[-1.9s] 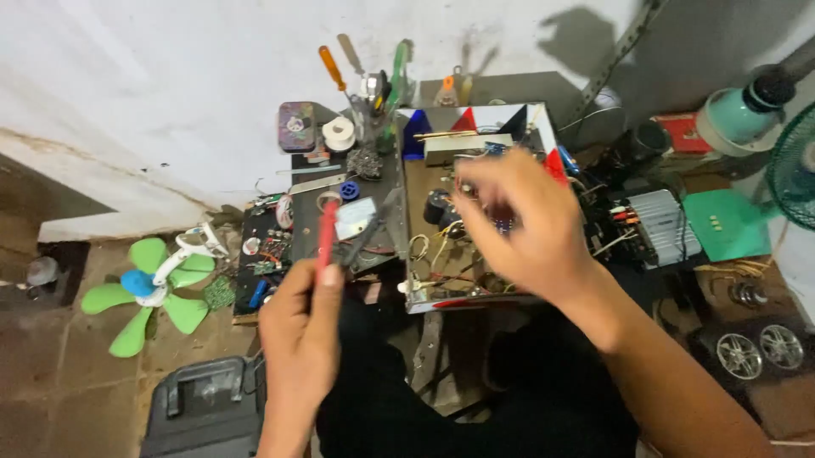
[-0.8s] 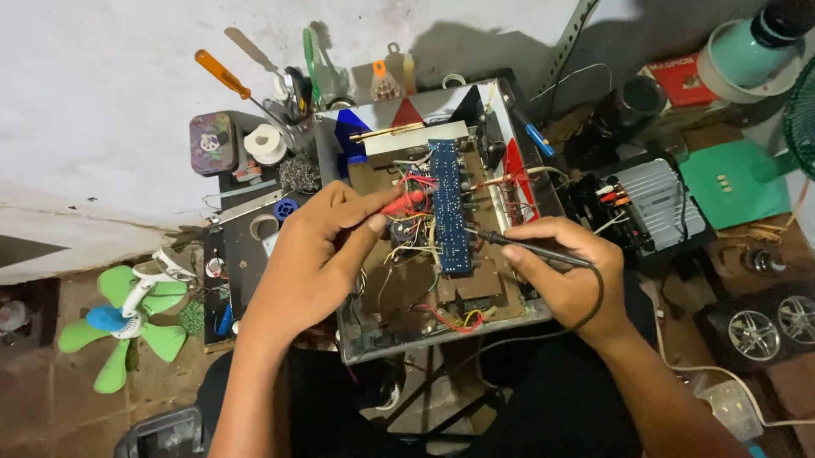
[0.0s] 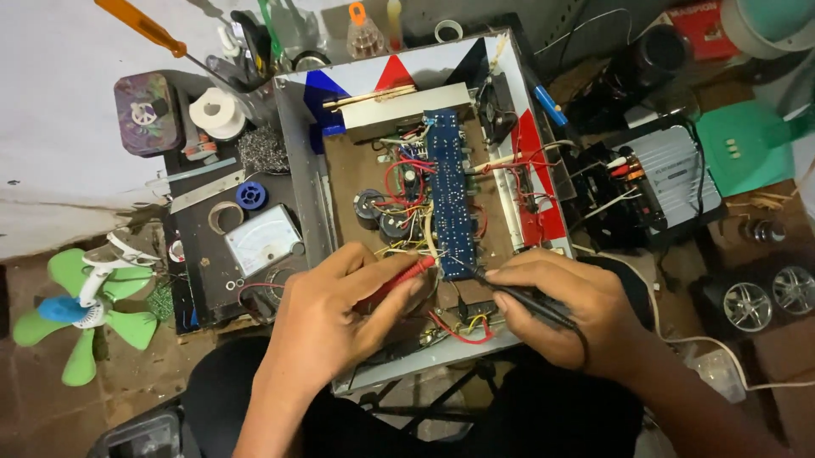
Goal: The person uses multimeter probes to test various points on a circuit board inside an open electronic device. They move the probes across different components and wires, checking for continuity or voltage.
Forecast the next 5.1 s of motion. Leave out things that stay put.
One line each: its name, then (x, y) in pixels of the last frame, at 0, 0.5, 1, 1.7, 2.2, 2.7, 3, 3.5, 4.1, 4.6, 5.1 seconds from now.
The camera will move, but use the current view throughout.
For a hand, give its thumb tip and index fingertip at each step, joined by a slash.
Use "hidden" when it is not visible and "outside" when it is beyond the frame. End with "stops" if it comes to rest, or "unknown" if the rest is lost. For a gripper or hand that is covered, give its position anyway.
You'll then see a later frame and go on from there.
red multimeter probe: (400, 276) (402, 273) (386, 300) (386, 289) (397, 240) (393, 235) (392, 234) (393, 235) (389, 233) stops
black multimeter probe: (520, 295) (520, 295) (541, 280) (545, 267) (514, 314) (511, 312) (510, 309) stops
left hand: (415, 287)/(417, 254) (412, 279)/(418, 257) (352, 311)/(391, 316) (402, 311)/(410, 262) (419, 251)/(432, 240) (411, 241)/(422, 235) (413, 242)/(423, 233) (412, 243)/(422, 236) (413, 244)/(421, 238) (411, 242)/(419, 236) (406, 238)/(418, 227)
right hand: (498, 302)/(489, 276) (499, 305)/(489, 280) (520, 287)/(510, 263) (530, 274)/(517, 251) (499, 318)/(490, 294) (497, 319)/(490, 297) (495, 318)/(487, 294) (486, 315)/(480, 294) (483, 313)/(474, 289) stops

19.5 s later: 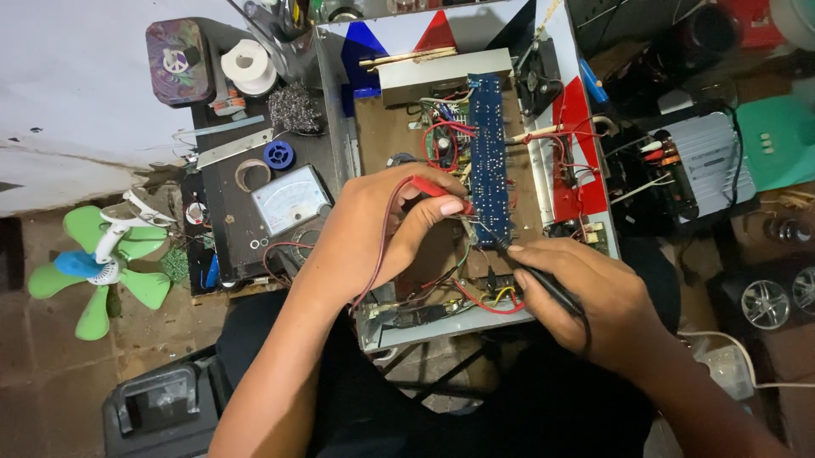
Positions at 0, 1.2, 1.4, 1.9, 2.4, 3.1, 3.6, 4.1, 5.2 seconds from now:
red multimeter probe: (436, 191) (416, 181) (387, 174) (349, 187) (317, 191) (385, 195) (370, 180) (371, 179) (388, 178)
black multimeter probe: (541, 277) (554, 273) (559, 271) (558, 266) (566, 262) (557, 266) (557, 266) (554, 269) (571, 259)
left hand: (459, 201)/(465, 195) (436, 182)/(449, 179) (392, 171)/(411, 166) (350, 186)/(375, 176) (322, 187)/(345, 184) (396, 194)/(409, 192) (376, 174)/(394, 177) (374, 174)/(390, 186) (396, 172)/(410, 178)
right hand: (519, 278)/(513, 255) (536, 277)/(532, 253) (543, 271)/(541, 250) (546, 269)/(535, 250) (545, 258)/(545, 240) (539, 266)/(543, 236) (536, 265)/(534, 240) (534, 266)/(531, 246) (549, 257)/(552, 229)

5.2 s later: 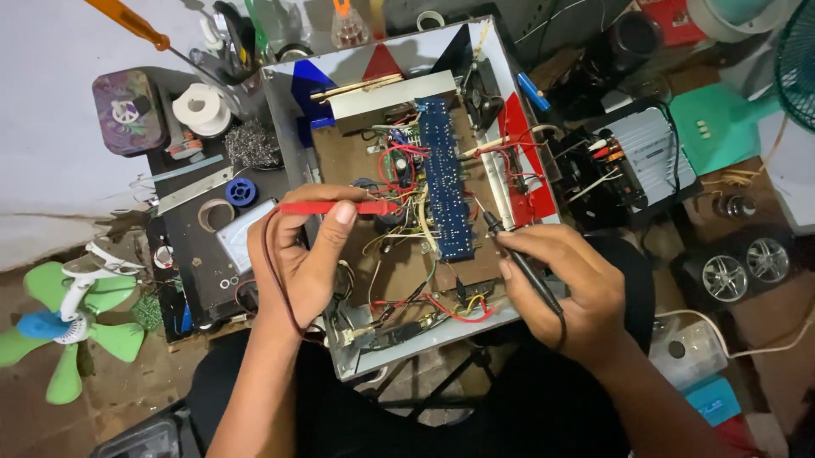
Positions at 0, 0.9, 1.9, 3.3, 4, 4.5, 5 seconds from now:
red multimeter probe: (340, 207) (370, 208) (390, 222) stops
black multimeter probe: (523, 263) (513, 267) (503, 278) stops
left hand: (346, 201)/(362, 204) (386, 208)/(393, 199) (411, 227)/(412, 221) stops
right hand: (504, 264)/(502, 237) (495, 274)/(489, 252) (480, 280)/(473, 253) stops

